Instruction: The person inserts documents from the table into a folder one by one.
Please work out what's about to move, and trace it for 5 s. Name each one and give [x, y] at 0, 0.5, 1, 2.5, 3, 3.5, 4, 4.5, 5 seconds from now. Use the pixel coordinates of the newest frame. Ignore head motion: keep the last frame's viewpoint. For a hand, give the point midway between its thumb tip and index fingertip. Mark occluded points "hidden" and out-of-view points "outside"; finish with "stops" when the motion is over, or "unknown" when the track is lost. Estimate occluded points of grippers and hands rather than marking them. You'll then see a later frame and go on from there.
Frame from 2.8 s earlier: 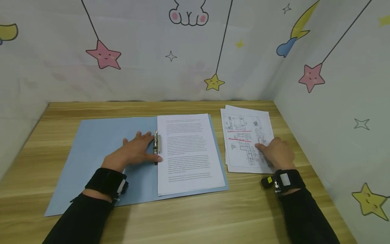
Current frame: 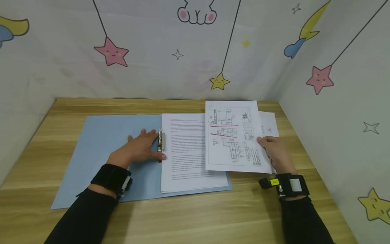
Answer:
technical drawing sheet with red lines: [235, 136] [210, 144] [196, 146] [191, 149] stops
right hand: [253, 139] [229, 145] [217, 145] [215, 148] [232, 143] [255, 145] [266, 150] stops

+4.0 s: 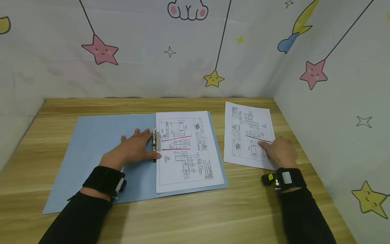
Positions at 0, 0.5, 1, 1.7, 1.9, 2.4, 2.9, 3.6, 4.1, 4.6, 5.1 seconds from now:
technical drawing sheet with black line: [250, 134] [249, 134] [249, 134] [249, 135] [249, 134] [253, 127] [227, 131] [197, 143] [187, 148] stops
right hand: [262, 146] [261, 144] [260, 144] [267, 140] [269, 136] [274, 129] [249, 133] [219, 143] [209, 146] [207, 146] [212, 145]

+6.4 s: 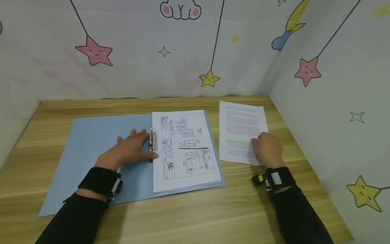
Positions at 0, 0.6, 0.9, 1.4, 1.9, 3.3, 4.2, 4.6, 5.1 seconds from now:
text sheet with green highlight: [244, 132] [245, 132] [245, 131] [247, 121] [250, 114] [190, 142] [184, 146] stops
right hand: [252, 141] [256, 143] [259, 142] [266, 127] [268, 123] [212, 145] [205, 145] [207, 145] [200, 145]

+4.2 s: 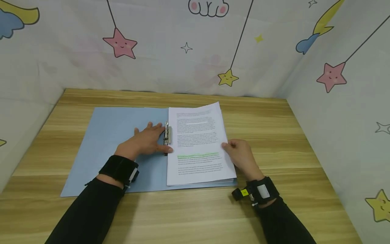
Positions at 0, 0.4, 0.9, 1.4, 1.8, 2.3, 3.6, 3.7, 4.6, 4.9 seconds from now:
right hand: [219, 145] [222, 144] [214, 144] [200, 150] stops

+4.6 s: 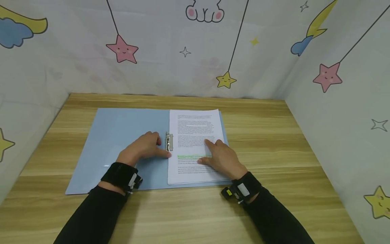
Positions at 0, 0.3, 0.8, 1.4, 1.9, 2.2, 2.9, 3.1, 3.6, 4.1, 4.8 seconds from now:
light blue folder with metal clip: [157, 146] [157, 146] [157, 146] [174, 150] [172, 149] [169, 151] [195, 150] [194, 151] [194, 151] [192, 152] [190, 153]
left hand: [162, 149] [162, 149] [159, 151] [113, 149] [100, 136] [104, 128] [169, 150] [170, 151] [172, 159] stops
right hand: [199, 150] [199, 150] [203, 149] [222, 149] [233, 151] [224, 151] [223, 148] [224, 145] [217, 151] [215, 154] [214, 155]

